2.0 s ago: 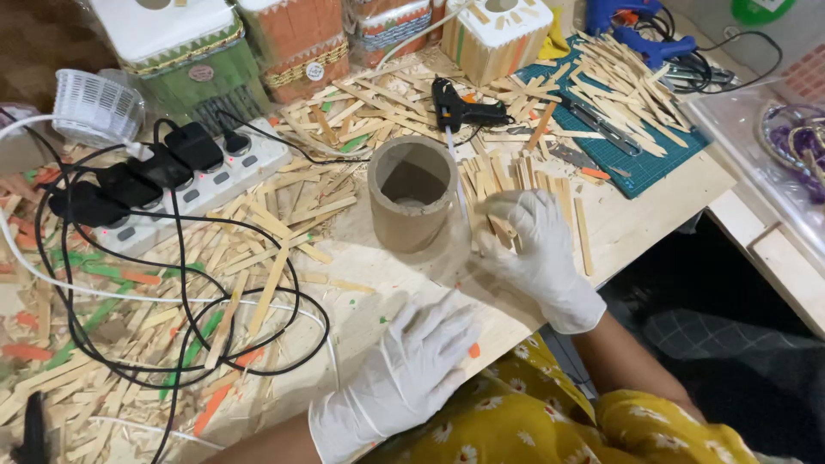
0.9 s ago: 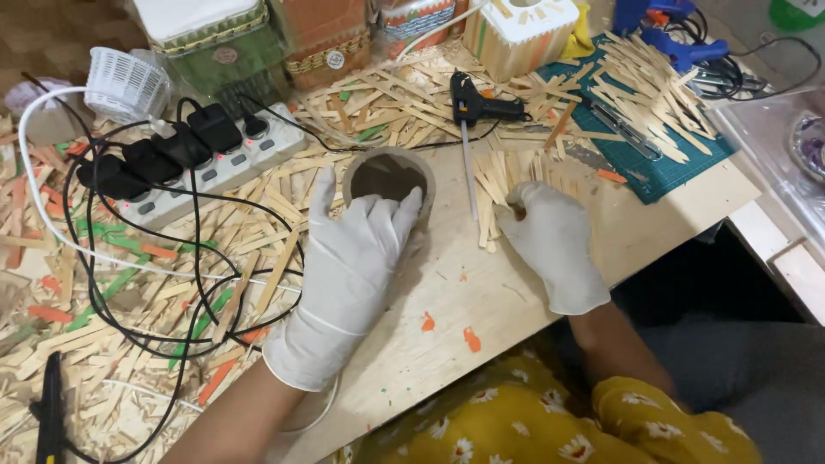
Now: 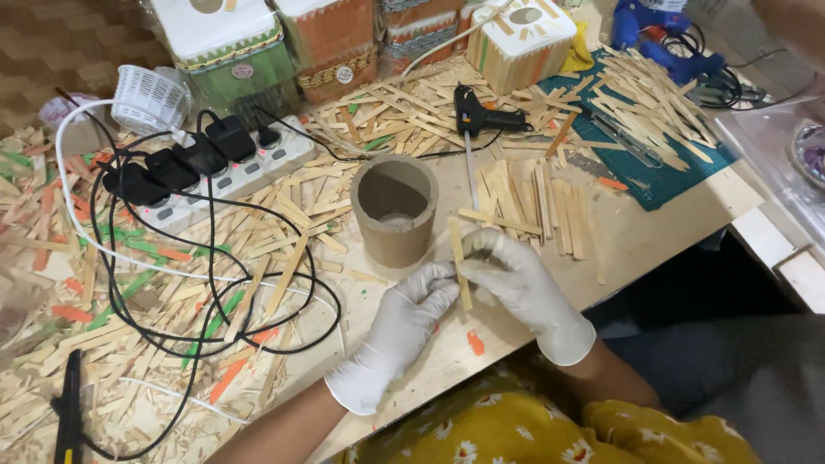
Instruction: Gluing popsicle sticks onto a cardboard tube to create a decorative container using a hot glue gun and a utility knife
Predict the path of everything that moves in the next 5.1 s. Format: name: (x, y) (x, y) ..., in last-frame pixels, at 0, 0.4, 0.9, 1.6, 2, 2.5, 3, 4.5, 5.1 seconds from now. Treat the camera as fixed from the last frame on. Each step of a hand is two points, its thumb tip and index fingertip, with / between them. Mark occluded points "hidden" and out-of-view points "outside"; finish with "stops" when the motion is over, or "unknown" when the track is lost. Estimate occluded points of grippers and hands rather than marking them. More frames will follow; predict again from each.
wooden popsicle stick: (460, 264) (449, 272) (453, 264) (450, 292) (436, 269) (440, 265) (441, 265) (432, 252) (399, 248)
utility knife with dark blade: (624, 140) (624, 140) (624, 140) (624, 140) (624, 140) (624, 140) (618, 121) (614, 109) (618, 105)
left hand: (461, 290)/(464, 276) (453, 287)/(457, 287) (460, 299)/(453, 299) (466, 295)/(471, 293) (438, 278)/(444, 285) (436, 277)/(451, 281) (435, 280)/(446, 280) (426, 258)/(439, 258) (399, 265)/(402, 255)
right hand: (464, 272)/(465, 258) (451, 274)/(455, 262) (466, 244)/(469, 239) (452, 262)/(456, 269) (523, 208)/(532, 200) (633, 139)/(647, 127) (622, 141)/(631, 134) (626, 125)/(632, 117) (600, 124)/(623, 108)

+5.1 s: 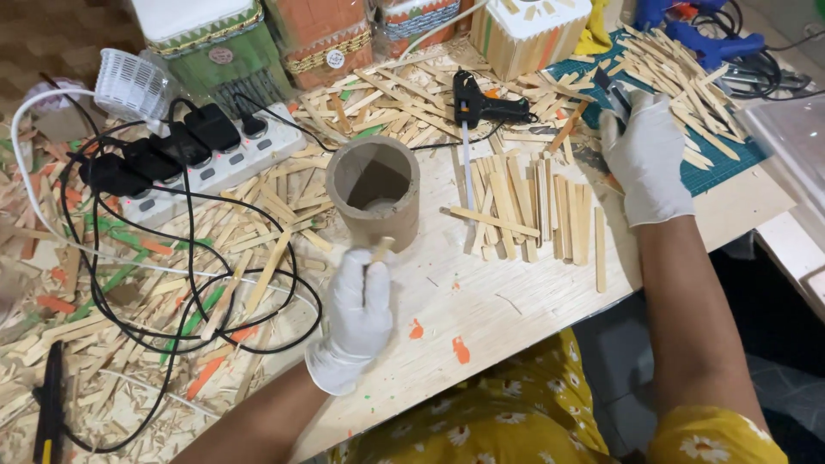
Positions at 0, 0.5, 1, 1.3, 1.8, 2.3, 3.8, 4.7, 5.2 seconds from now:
brown cardboard tube: (374, 196) (379, 198) (390, 202) (387, 201) (392, 194) (393, 197) (406, 207) (402, 177) (400, 154)
wooden popsicle stick: (380, 250) (337, 225) (351, 231) (345, 227) (349, 221) (351, 225) (357, 229) (403, 192) (383, 174)
utility knife with dark blade: (617, 102) (649, 115) (649, 135) (627, 133) (618, 140) (619, 134) (601, 159) (629, 153) (640, 161)
left hand: (379, 268)/(384, 258) (388, 244)/(362, 212) (395, 247)/(366, 205) (395, 237)/(353, 205) (392, 244)/(353, 208) (392, 248)/(368, 225) (368, 241)/(370, 226) (399, 216)/(397, 181) (398, 190)/(382, 160)
right hand: (610, 115)/(636, 98) (616, 112)/(630, 115) (606, 110)/(621, 111) (591, 114)/(609, 111) (590, 116)/(607, 111) (586, 111)/(604, 108) (579, 131)/(595, 117) (572, 138)/(586, 119) (573, 138)/(585, 127)

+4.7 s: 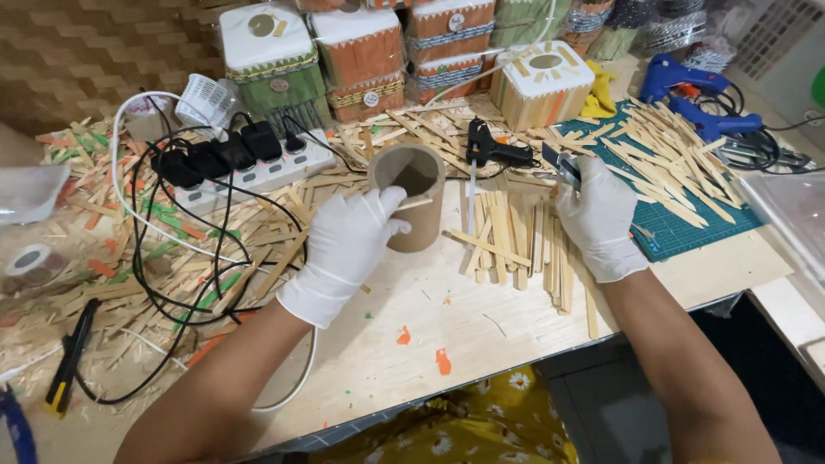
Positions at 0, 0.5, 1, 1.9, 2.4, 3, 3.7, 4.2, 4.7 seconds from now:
brown cardboard tube: (409, 193) (407, 171) (400, 169) stops
wooden popsicle stick: (407, 205) (391, 184) (416, 240) (421, 255) (428, 256) (425, 257) (418, 254) (427, 262) (429, 278)
utility knife with dark blade: (566, 168) (572, 172) (487, 218) (447, 242) (454, 250) (484, 199) (474, 209) (454, 251) (455, 263)
left hand: (402, 226)/(402, 194) (401, 199)/(391, 173) (416, 241)/(427, 246) (423, 253)/(434, 269) (425, 273)/(424, 289) (424, 264)/(436, 282) (420, 253)/(432, 263) (428, 266)/(441, 272) (428, 285)/(441, 292)
right hand: (564, 181)/(576, 165) (564, 180)/(575, 172) (492, 229)/(489, 229) (434, 254)/(457, 243) (436, 266)/(469, 244) (493, 188)/(485, 228) (481, 195)/(482, 243) (444, 262)/(460, 258) (444, 280)/(463, 257)

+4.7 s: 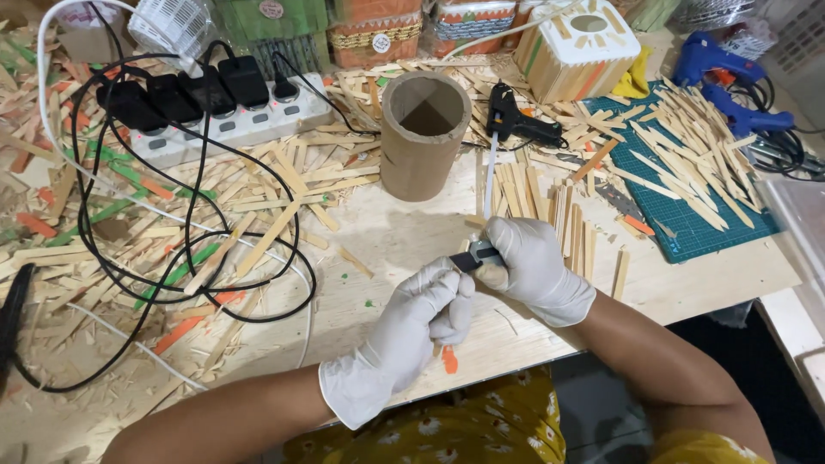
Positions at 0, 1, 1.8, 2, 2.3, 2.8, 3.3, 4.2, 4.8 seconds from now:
wooden popsicle stick: (454, 271) (453, 258) (464, 274) (483, 299) (449, 254) (454, 258) (481, 297) (454, 264) (491, 296)
utility knife with dark blade: (482, 254) (489, 247) (491, 254) (513, 191) (496, 242) (485, 251) (520, 185) (491, 249) (519, 192)
left hand: (452, 278)/(467, 288) (451, 257)/(468, 274) (462, 282)/(472, 300) (479, 311)/(494, 324) (446, 263)/(465, 271) (452, 269)/(470, 280) (477, 311)/(493, 322) (453, 267)/(460, 267) (487, 307)/(490, 328)
right hand: (472, 275)/(488, 245) (481, 266)/(494, 244) (474, 279)/(498, 245) (503, 191)/(519, 199) (490, 262)/(498, 239) (476, 270)/(493, 244) (510, 183)/(526, 196) (478, 262)/(496, 243) (515, 193)/(527, 200)

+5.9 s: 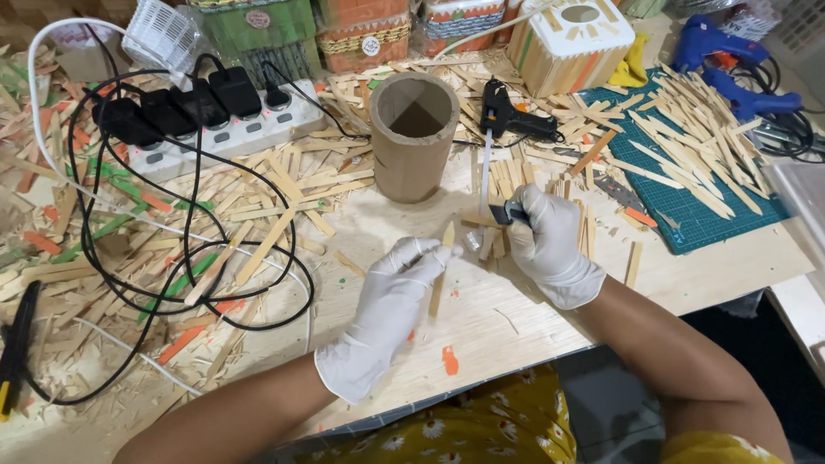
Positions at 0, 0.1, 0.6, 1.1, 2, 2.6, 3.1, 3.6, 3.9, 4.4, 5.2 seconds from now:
wooden popsicle stick: (441, 268) (435, 258) (453, 218) (460, 246) (461, 245) (468, 264) (464, 253) (454, 247) (456, 255) (488, 304) (451, 271)
utility knife with dark blade: (514, 211) (516, 207) (530, 193) (499, 215) (491, 233) (501, 238) (509, 216) (490, 236) (487, 240) (527, 173) (527, 184)
left hand: (443, 249)/(448, 250) (435, 241)/(441, 241) (430, 241)/(419, 239) (460, 273)/(476, 244) (461, 258)/(467, 275) (466, 267)/(473, 292) (446, 255)/(465, 277) (453, 254)/(461, 261) (456, 258)/(466, 274) (481, 322)/(483, 332) (456, 273)/(456, 262)
right hand: (509, 231)/(511, 218) (513, 224)/(514, 215) (532, 204)/(527, 204) (497, 221)/(507, 219) (479, 246)/(497, 232) (489, 255)/(509, 225) (501, 226)/(515, 214) (479, 256)/(498, 231) (478, 262)/(499, 235) (524, 170)/(532, 181) (517, 188)/(532, 191)

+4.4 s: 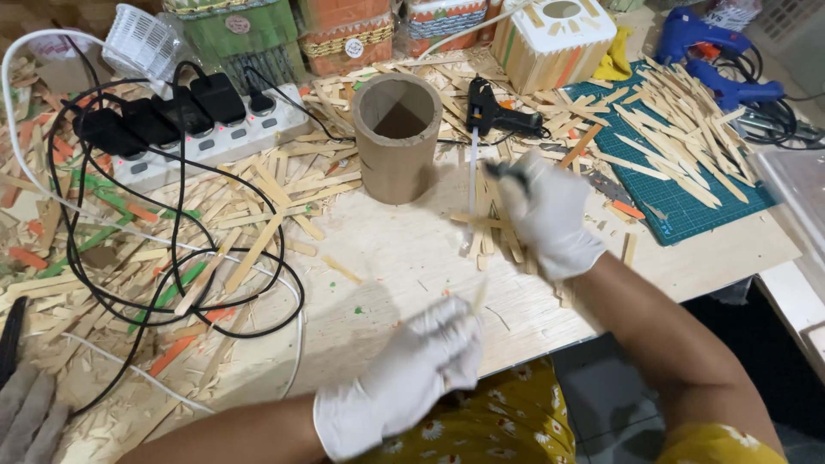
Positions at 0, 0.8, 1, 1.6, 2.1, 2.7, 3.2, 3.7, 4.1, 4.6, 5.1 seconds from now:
wooden popsicle stick: (476, 307) (439, 275) (424, 273) (440, 271) (446, 283) (454, 308) (451, 302) (452, 313) (481, 363) (439, 291) (410, 286)
utility knife with dark blade: (511, 174) (511, 185) (517, 170) (474, 233) (474, 241) (477, 247) (478, 252) (476, 259) (485, 204) (513, 172) (490, 202)
left hand: (470, 325)/(472, 335) (444, 277)/(443, 266) (421, 280)/(421, 271) (443, 267)/(450, 266) (453, 276)/(459, 274) (459, 295)/(465, 301) (448, 299)/(458, 299) (452, 301)/(460, 302) (475, 363)/(485, 369) (440, 294)/(440, 281) (412, 260)/(386, 281)
right hand: (508, 171)/(516, 182) (500, 190)/(516, 192) (516, 175)/(525, 184) (461, 245)/(484, 233) (462, 253)/(485, 240) (462, 260)/(486, 235) (468, 273)/(483, 248) (463, 281)/(486, 253) (476, 208)/(495, 208) (504, 179)/(521, 182) (468, 227)/(495, 204)

